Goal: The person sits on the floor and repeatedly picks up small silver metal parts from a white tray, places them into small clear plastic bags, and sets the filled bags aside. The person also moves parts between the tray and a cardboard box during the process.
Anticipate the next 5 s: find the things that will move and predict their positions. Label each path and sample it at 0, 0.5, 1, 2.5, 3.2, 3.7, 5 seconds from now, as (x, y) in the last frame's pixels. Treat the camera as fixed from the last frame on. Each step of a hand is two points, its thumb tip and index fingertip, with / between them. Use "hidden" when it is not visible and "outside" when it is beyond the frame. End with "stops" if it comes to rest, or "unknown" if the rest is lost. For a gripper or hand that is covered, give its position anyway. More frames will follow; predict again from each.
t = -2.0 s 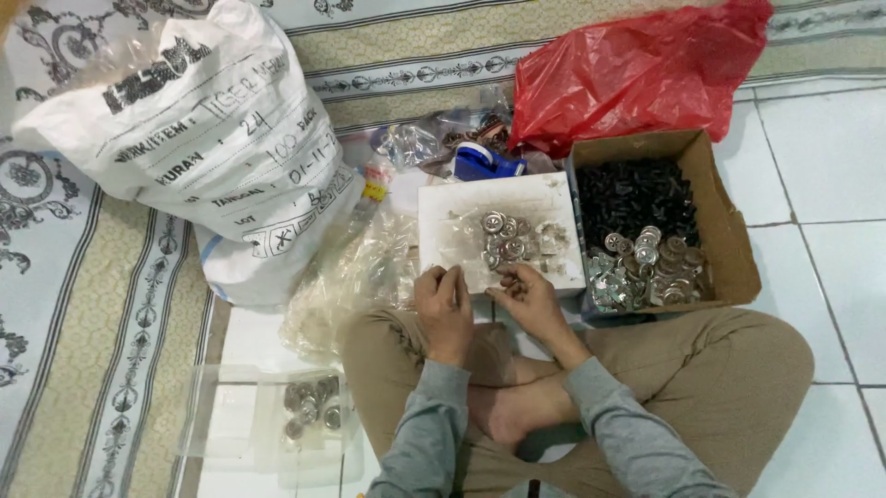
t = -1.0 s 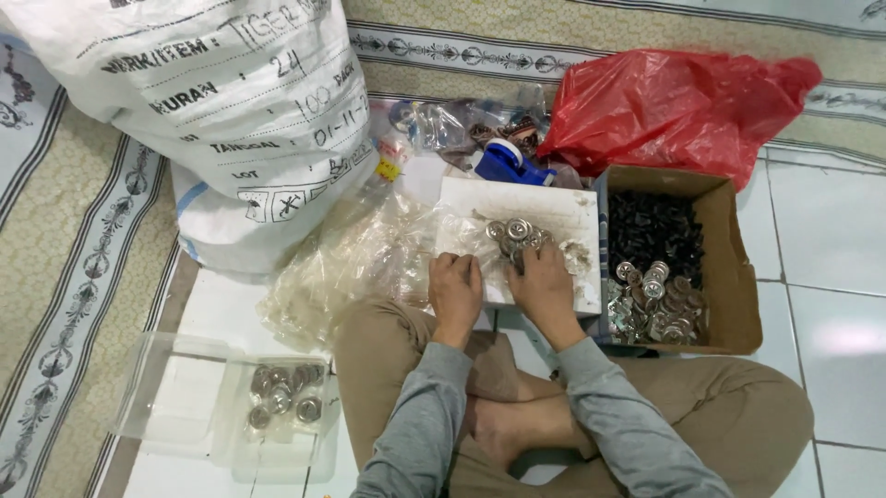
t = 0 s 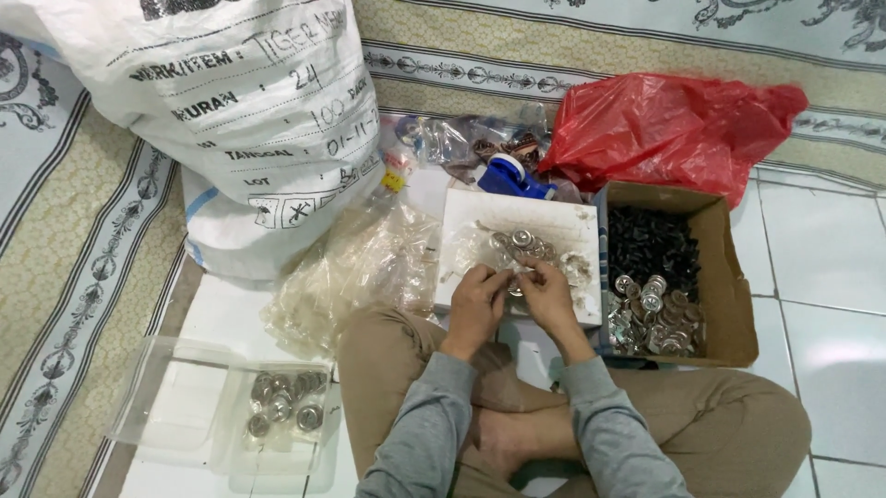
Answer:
left hand: (505, 285)/(510, 275) (504, 287)/(512, 273) (481, 275)/(482, 277) (490, 271)/(490, 266) (481, 272)/(479, 268) (476, 272)/(476, 271) (473, 269)/(474, 265)
right hand: (518, 276)/(519, 259) (515, 279)/(519, 271) (498, 269)/(500, 271) (502, 278)/(515, 256) (530, 261)/(534, 235) (517, 268)/(523, 246) (514, 257)/(519, 238)

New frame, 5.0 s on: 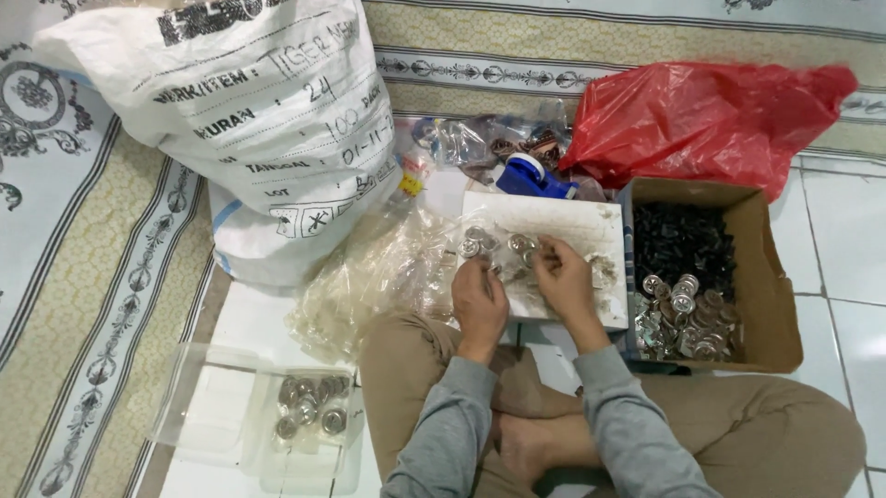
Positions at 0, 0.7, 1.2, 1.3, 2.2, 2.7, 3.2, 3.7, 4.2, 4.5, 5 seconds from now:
small clear plastic bag: (485, 249) (491, 249) (491, 249) (491, 248) (491, 249) (493, 251) (492, 252) (487, 250) (500, 250) (527, 255) (525, 250)
round silver metal part: hidden hidden (566, 258) (565, 261) (512, 273) (511, 273) (510, 274) hidden hidden hidden hidden
left hand: (491, 272)/(492, 268) (495, 275)/(497, 269) (500, 278)/(501, 271) (502, 275)/(503, 270) (506, 277)/(503, 275) (508, 285)/(496, 267) (506, 283)/(497, 269) (501, 280)/(498, 268) (508, 287)/(500, 271) (515, 292)/(512, 283) (520, 295)/(517, 269)
right hand: (534, 258)/(538, 238) (544, 264)/(543, 249) (551, 267)/(564, 250) (549, 270)/(561, 255) (539, 263)/(550, 243) (533, 263)/(541, 256) (531, 267)/(545, 256) (510, 274)/(517, 257) (532, 276)/(534, 268) (533, 292)/(540, 273) (538, 287)/(532, 262)

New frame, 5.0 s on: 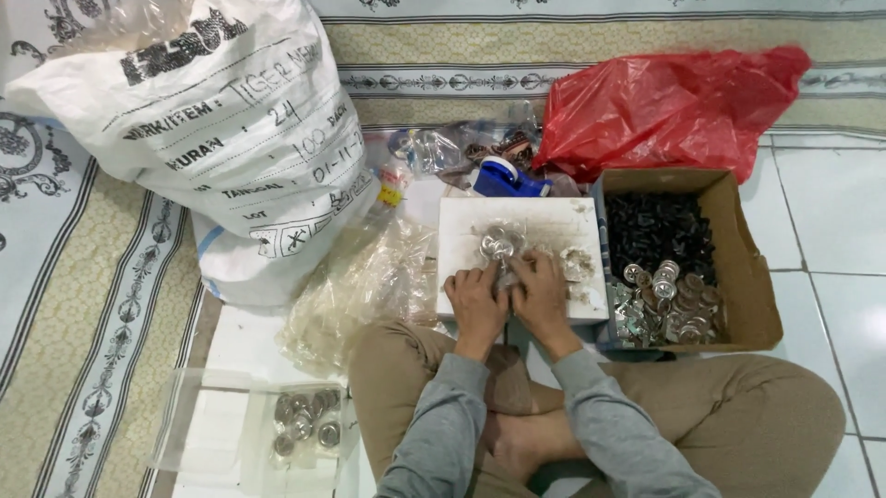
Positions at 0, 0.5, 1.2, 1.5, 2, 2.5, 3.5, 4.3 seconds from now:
small clear plastic bag: (501, 248) (504, 243) (504, 249) (506, 248) (513, 252) (510, 256) (519, 266) (515, 258)
left hand: (501, 292)/(496, 268) (507, 289)/(510, 262) (502, 290)/(495, 283) (510, 289)/(502, 259) (510, 295)/(513, 262) (509, 296)/(514, 276) (510, 331)/(506, 338) (511, 269)/(508, 239)
right hand: (518, 283)/(509, 259) (516, 279)/(514, 256) (528, 278)/(523, 258) (530, 284)/(521, 266) (532, 305)/(536, 305) (531, 275)/(513, 262) (522, 282)/(511, 255) (548, 314)/(543, 301)

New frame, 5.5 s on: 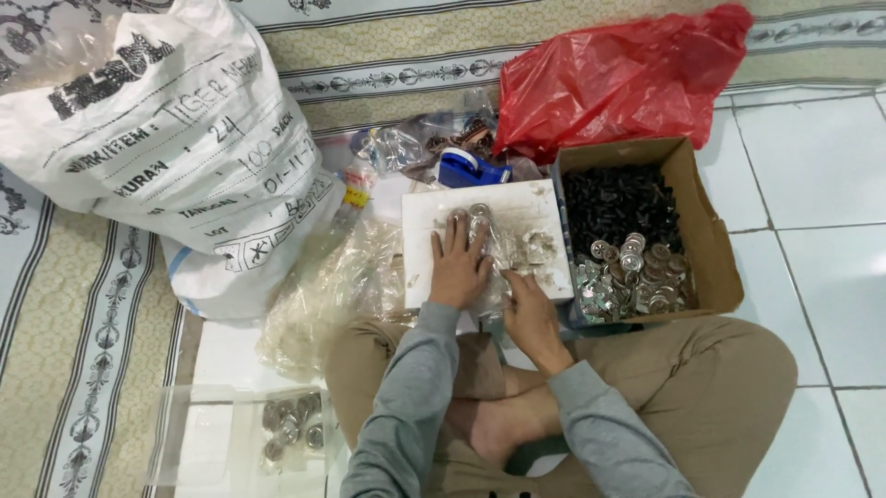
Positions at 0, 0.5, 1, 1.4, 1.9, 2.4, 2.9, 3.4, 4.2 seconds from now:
left hand: (491, 259)/(487, 225) (478, 313)/(486, 293) (469, 307)/(474, 301) (462, 290)/(462, 282) (471, 287)/(473, 282) (484, 284)/(484, 268) (511, 293)/(498, 263) stops
right hand: (509, 299)/(502, 272) (518, 308)/(500, 287) (504, 300)/(494, 293) (500, 288)/(497, 280) (500, 276)/(498, 279) (492, 264)/(500, 265) (513, 191)/(514, 188) (485, 165)/(489, 170) (511, 175)/(517, 169)

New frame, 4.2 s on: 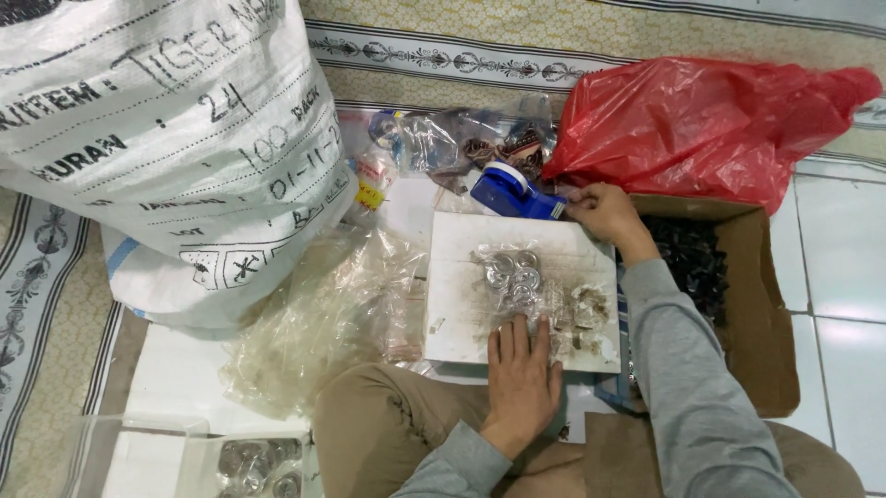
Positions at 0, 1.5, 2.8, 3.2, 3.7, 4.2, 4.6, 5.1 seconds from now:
small clear plastic bag: (514, 279) (510, 287) (550, 326) (528, 327) (532, 331) (383, 419) outside (252, 497)
left hand: (559, 363)/(543, 317) (546, 374)/(533, 328) (525, 330)/(531, 332) (470, 322)/(471, 306) (497, 328)/(494, 336) (354, 441)/(358, 437) outside outside
right hand: (566, 209)/(572, 201) (523, 299)/(535, 287) (555, 348)/(554, 324) (557, 324)/(563, 314) (557, 322)/(562, 319) (417, 377)/(420, 372) (258, 474)/(257, 464) outside/(298, 488)

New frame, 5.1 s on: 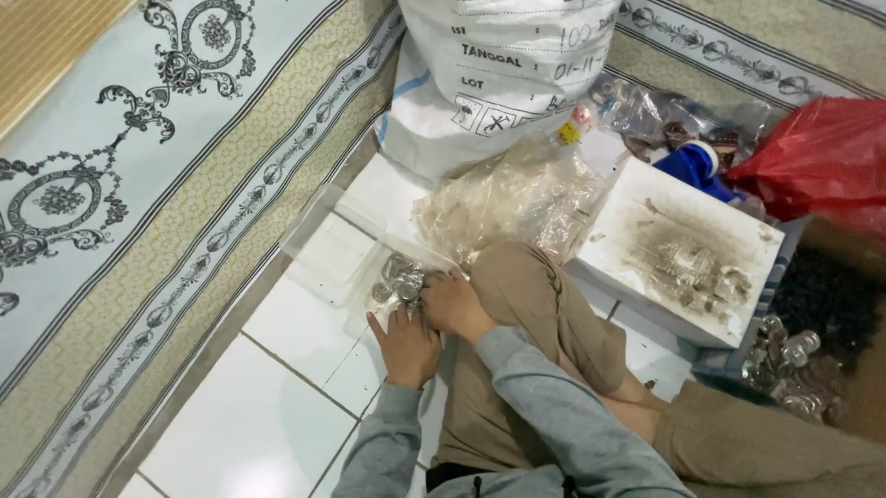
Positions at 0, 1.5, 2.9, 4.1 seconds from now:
small clear plastic bag: (408, 285) (428, 277) stops
handful of silver metal discs: hidden (810, 358) (822, 357) (704, 246)
left hand: (428, 331)/(420, 314) (799, 366)/(803, 357) (789, 357)/(790, 348) (689, 237)/(687, 218)
right hand: (425, 301)/(431, 303) (809, 368)/(820, 357) (824, 364)/(809, 365) (710, 270)/(717, 241)

